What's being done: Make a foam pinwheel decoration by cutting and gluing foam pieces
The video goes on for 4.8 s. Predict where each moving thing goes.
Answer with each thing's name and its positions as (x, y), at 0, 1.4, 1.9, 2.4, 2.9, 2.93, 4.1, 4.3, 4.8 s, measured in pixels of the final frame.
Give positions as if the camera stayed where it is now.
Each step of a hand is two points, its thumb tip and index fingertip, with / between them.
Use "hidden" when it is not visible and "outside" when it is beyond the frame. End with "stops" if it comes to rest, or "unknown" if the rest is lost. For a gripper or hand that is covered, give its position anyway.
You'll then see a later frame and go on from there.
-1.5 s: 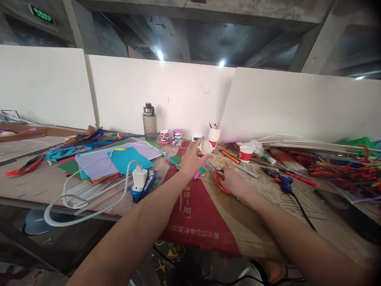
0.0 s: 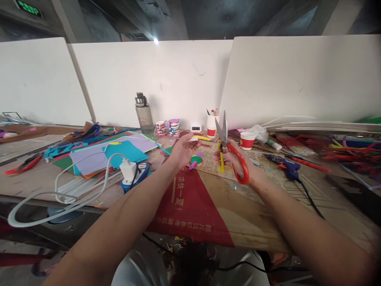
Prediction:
red and yellow handled scissors: (226, 149) (217, 160) (216, 160) stops
left hand: (193, 136)/(192, 135) (190, 130)/(195, 132) stops
right hand: (219, 155)/(219, 145) (207, 162)/(216, 170) (207, 161)/(215, 169) (208, 161)/(216, 170) (207, 165)/(215, 170) (207, 165)/(215, 170) (207, 163)/(214, 170) (206, 163)/(212, 168) (204, 164)/(213, 169)

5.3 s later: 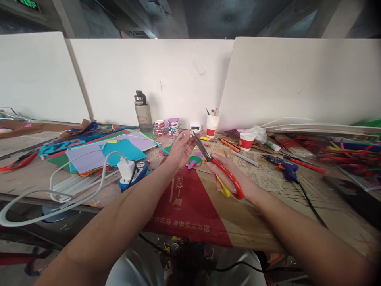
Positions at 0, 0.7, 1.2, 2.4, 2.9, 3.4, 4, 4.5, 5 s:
left hand: (191, 129)/(191, 132) (193, 130)/(191, 134) (194, 130)/(190, 135) (193, 131)/(190, 139) (194, 132)/(189, 139) (195, 134)/(192, 136) (196, 136)/(189, 135) stops
right hand: (204, 160)/(211, 170) (203, 163)/(210, 168) (206, 157)/(213, 167) (218, 162)/(210, 151) (219, 162)/(211, 150) (218, 161)/(211, 151) (210, 161)/(219, 171) stops

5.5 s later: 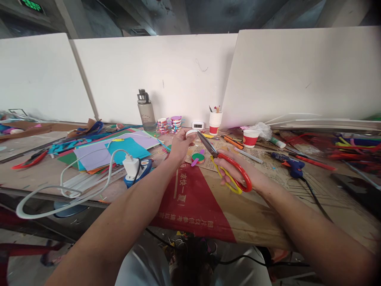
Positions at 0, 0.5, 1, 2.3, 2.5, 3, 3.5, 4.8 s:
red and yellow handled scissors: (219, 158) (224, 154) (222, 156) (223, 153) (224, 154) (224, 154) (227, 150) (222, 155)
right hand: (209, 162)/(217, 166) (223, 156)/(215, 146) (221, 158)/(212, 147) (226, 156)/(220, 144) (226, 155)/(220, 144) (226, 156)/(218, 145) (219, 154)/(216, 147) (215, 157)/(221, 164)

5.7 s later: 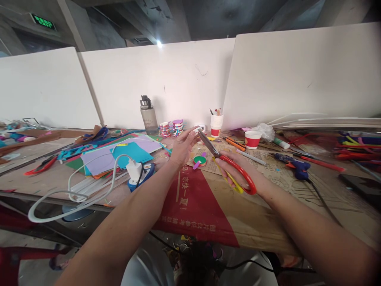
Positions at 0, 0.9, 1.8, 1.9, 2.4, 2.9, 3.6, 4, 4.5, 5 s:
red and yellow handled scissors: (220, 158) (221, 159) (226, 154) (226, 154) (226, 154) (227, 154) (235, 142) (230, 143) (235, 143) (235, 142)
white paper cup bottom: (195, 131) (196, 132) (193, 139) (193, 140) (193, 141) (193, 141) (208, 148) (215, 159) (214, 157) (217, 146)
left hand: (196, 132)/(199, 128) (198, 133)/(201, 130) (193, 128)/(194, 135) (193, 128)/(194, 135) (195, 128)/(193, 138) (195, 128)/(193, 137) (209, 141)/(207, 147) (220, 150)/(214, 157) (218, 149)/(213, 153) (213, 145)/(209, 145)
right hand: (212, 160)/(215, 165) (211, 162)/(219, 168) (231, 156)/(221, 144) (230, 156)/(221, 144) (230, 156)/(222, 144) (231, 156)/(221, 145) (221, 152)/(225, 139) (223, 152)/(223, 135) (223, 149)/(226, 136) (220, 149)/(228, 137)

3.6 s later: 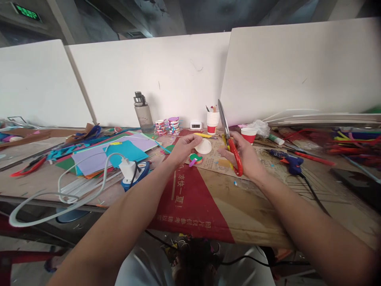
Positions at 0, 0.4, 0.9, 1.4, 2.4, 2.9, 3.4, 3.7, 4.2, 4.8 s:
red and yellow handled scissors: (230, 139) (225, 140) (230, 139) (230, 139) (235, 136) (219, 153) (215, 156) stops
white paper cup bottom: (203, 145) (210, 157) (209, 154) (212, 143) (206, 142) (190, 129) (190, 132) stops
left hand: (204, 138)/(203, 144) (215, 147)/(210, 154) (213, 146)/(209, 151) (208, 142)/(204, 142) (207, 145)/(199, 142) (193, 130)/(190, 133) (194, 133)/(194, 131) stops
right hand: (216, 149)/(220, 136) (218, 149)/(218, 132) (218, 146)/(222, 133) (215, 146)/(223, 134) (221, 146)/(226, 132) (208, 157)/(212, 157) (209, 159)/(211, 164) (208, 158)/(212, 165) (208, 158)/(213, 165) (207, 162)/(213, 167)

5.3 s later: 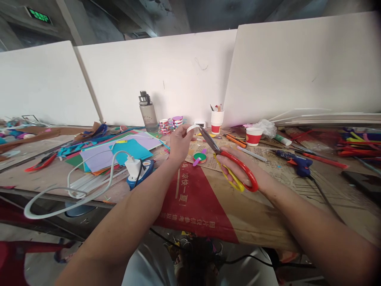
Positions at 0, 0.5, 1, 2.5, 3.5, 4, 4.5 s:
right hand: (214, 156)/(221, 165) (214, 156)/(222, 165) (215, 156)/(221, 165) (213, 158)/(222, 163) (224, 153)/(217, 141) (224, 155)/(216, 141) (227, 154)/(219, 141)

